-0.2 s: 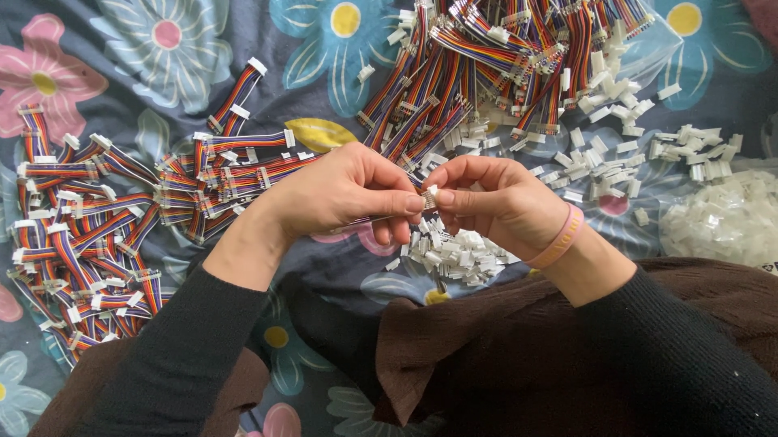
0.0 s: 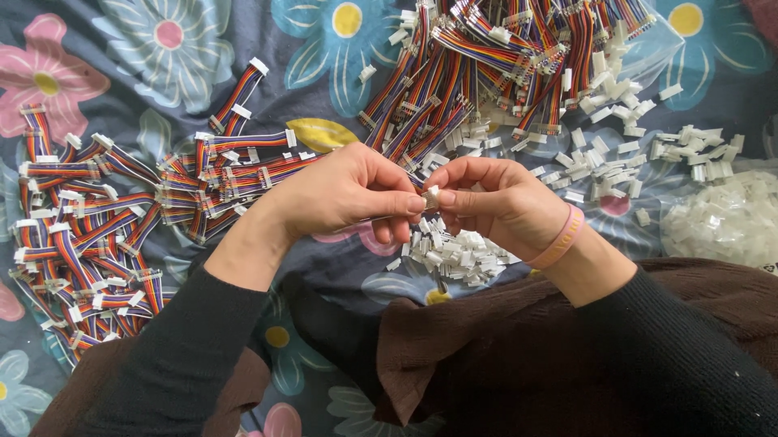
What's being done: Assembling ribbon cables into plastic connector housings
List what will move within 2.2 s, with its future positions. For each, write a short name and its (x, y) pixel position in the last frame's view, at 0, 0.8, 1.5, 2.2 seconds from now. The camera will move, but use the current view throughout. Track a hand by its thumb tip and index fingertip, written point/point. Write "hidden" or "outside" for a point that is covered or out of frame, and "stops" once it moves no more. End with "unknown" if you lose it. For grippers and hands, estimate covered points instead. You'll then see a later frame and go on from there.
multicolored ribbon cable: (387, 215) (416, 203) (417, 195) (407, 191)
left hand: (420, 211)/(424, 224) (423, 209)/(427, 230) (415, 195)/(407, 221) (404, 194)/(399, 202)

